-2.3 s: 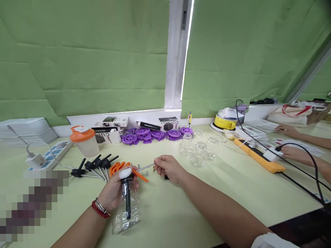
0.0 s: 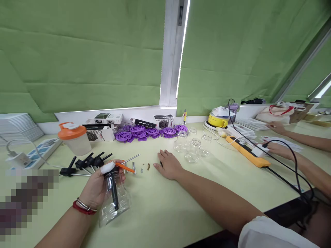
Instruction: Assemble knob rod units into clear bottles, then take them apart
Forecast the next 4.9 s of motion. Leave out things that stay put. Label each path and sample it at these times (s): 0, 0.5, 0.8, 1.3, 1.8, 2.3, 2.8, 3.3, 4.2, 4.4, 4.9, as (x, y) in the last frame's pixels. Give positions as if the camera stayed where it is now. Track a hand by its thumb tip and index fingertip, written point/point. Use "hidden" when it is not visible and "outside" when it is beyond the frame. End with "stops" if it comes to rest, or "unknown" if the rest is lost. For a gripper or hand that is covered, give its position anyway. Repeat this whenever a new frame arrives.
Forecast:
clear bottle: (114, 202) (112, 199) (112, 198) (111, 198) (110, 200) (109, 199) (108, 199) (108, 198) (104, 193) (101, 191) (93, 189)
black knob with metal rod: (110, 171) (108, 170) (107, 169) (106, 168) (105, 169) (103, 169) (101, 169) (101, 169) (92, 166) (89, 165) (79, 165)
orange lever handle: (126, 167) (123, 166) (123, 165) (121, 165) (121, 166) (120, 165) (118, 164) (117, 164) (109, 160) (106, 158) (98, 156)
black plastic tube: (114, 194) (112, 192) (112, 191) (111, 191) (110, 193) (109, 191) (107, 191) (108, 191) (102, 186) (99, 184) (90, 182)
left hand: (117, 165)/(122, 162) (114, 163)/(118, 161) (114, 163)/(117, 161) (112, 163)/(115, 161) (112, 163)/(115, 161) (109, 163)/(113, 160) (108, 162)/(112, 157) (108, 163)/(112, 160) (98, 160)/(103, 156) (94, 159)/(100, 156) (82, 157)/(89, 154)
right hand: (155, 164)/(158, 154) (154, 156)/(157, 148) (153, 157)/(156, 147) (141, 168)/(140, 159) (138, 166)/(139, 158) (138, 155)/(139, 149) (137, 152)/(141, 146) (162, 149)/(163, 145) (135, 181)/(135, 166) (117, 196)/(118, 173) (118, 173)/(127, 160)

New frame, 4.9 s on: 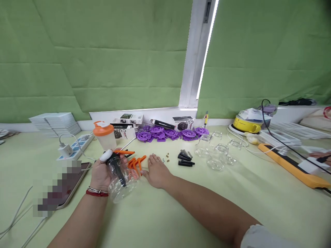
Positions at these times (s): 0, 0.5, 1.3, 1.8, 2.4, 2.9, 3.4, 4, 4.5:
clear bottle: (122, 183) (102, 184) (130, 179) (172, 178) (167, 172) (167, 174) (167, 174) (243, 165) (228, 160)
black knob with metal rod: (112, 159) (89, 159) (114, 160) (152, 169) (147, 167) (147, 168) (145, 169) (140, 164) (139, 164)
orange lever handle: (126, 152) (99, 150) (124, 151) hidden hidden hidden hidden hidden hidden
black plastic tube: (120, 176) (100, 177) (127, 174) (167, 176) (162, 170) (163, 171) (161, 170) (155, 162) (155, 163)
left hand: (114, 152)/(119, 150) (86, 153)/(95, 150) (116, 152)/(120, 149) (155, 158)/(155, 167) (150, 156)/(151, 164) (149, 158)/(150, 166) (147, 156)/(148, 166) (141, 153)/(140, 160) (141, 153)/(140, 161)
right hand: (141, 170)/(148, 158) (123, 182)/(122, 169) (144, 161)/(133, 167) (176, 188)/(172, 169) (178, 186)/(173, 160) (177, 187)/(172, 162) (180, 182)/(171, 181) (240, 178)/(248, 168) (223, 168)/(234, 158)

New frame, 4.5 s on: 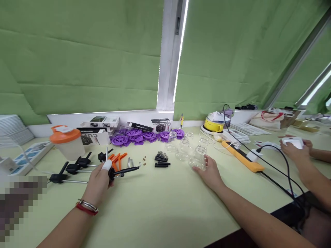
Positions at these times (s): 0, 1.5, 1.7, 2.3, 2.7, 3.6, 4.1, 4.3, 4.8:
black knob with metal rod: (111, 173) (129, 174) stops
black plastic tube: (129, 169) (142, 172) (141, 172) (141, 171) stops
left hand: (113, 160)/(112, 169) (135, 175)/(134, 173) (135, 174)/(135, 178) (135, 173)/(134, 180) (135, 173)/(133, 181) (135, 173)/(133, 180) (135, 172)/(134, 179) (135, 172)/(134, 179) (134, 173)/(131, 181)
right hand: (194, 165)/(204, 155) (144, 172)/(144, 168) (143, 172)/(142, 167) stops

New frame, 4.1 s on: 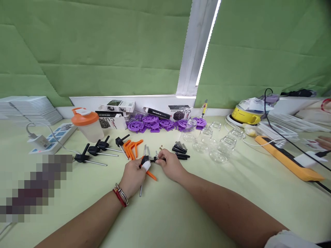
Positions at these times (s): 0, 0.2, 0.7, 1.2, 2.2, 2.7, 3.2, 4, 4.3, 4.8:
orange lever handle: (152, 176) (152, 175) (151, 175) (151, 176) (150, 176) (148, 179) (145, 184) (146, 185) (148, 182) (147, 178)
left hand: (151, 162)/(150, 168) (151, 162)/(150, 168) (150, 162)/(147, 170) (150, 162)/(147, 170) (150, 162)/(147, 171) (150, 163)/(145, 172) (147, 164)/(141, 164) (148, 164)/(142, 165) (148, 163)/(142, 165) (148, 159)/(142, 162)

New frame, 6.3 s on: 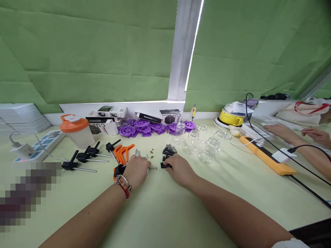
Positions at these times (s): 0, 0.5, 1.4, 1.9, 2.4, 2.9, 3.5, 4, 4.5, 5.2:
black knob with metal rod: (119, 171) (119, 171) (119, 171) (119, 171) (119, 171) (119, 171) (120, 168) (133, 175) (137, 177) (110, 152)
orange lever handle: (115, 176) (115, 176) (115, 176) (115, 176) (115, 176) (115, 176) (121, 182) (130, 179) (139, 175) (102, 164)
small metal spring: (153, 168) (153, 166) (166, 142) (165, 142) (174, 141) (172, 147) hidden hidden hidden hidden
silver metal pin: hidden hidden hidden hidden hidden hidden hidden hidden (143, 165) (136, 155)
left hand: (143, 168)/(148, 173) (145, 166)/(148, 171) (167, 175)/(170, 165) (168, 175)/(170, 164) (168, 175)/(169, 164) (167, 175)/(170, 164) (125, 167)/(117, 169) (128, 182)/(137, 164) (135, 181)/(144, 165) (114, 156)/(112, 149)
right hand: (167, 168)/(163, 168) (154, 170)/(153, 167) (166, 143)/(164, 140) (166, 144)/(163, 141) (173, 143)/(171, 139) (174, 147)/(173, 148) (173, 147)/(170, 147) (145, 169)/(142, 169) (140, 162)/(146, 165) (141, 157)/(138, 161)

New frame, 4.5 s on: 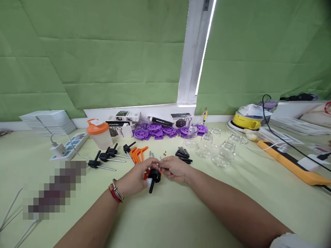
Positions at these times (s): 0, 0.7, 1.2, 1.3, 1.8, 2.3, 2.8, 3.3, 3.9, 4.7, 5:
black knob with metal rod: (155, 176) (130, 151) (138, 154) (142, 153) (165, 144) (161, 151) (114, 145) (120, 149) stops
orange lever handle: (160, 172) (126, 161) (134, 165) (137, 165) (142, 162) (145, 153) stops
silver metal pin: (160, 165) (151, 156) (152, 157) stops
left hand: (153, 179)/(161, 165) (134, 155)/(131, 149) (141, 158)/(140, 151) (143, 159)/(143, 152) (139, 151)/(141, 147) (157, 159)/(156, 145) (117, 152)/(115, 144) (122, 153)/(118, 148) (139, 163)/(130, 149) (149, 202)/(153, 176) (149, 203)/(153, 177)
right hand: (156, 162)/(162, 166) (155, 158)/(153, 161) (145, 152)/(145, 160) (147, 152)/(147, 156) (169, 146)/(169, 148) (166, 152)/(165, 156) (164, 176)/(162, 178) (165, 188)/(161, 186) (162, 206)/(158, 175) (190, 185)/(196, 166) (190, 186)/(196, 166)

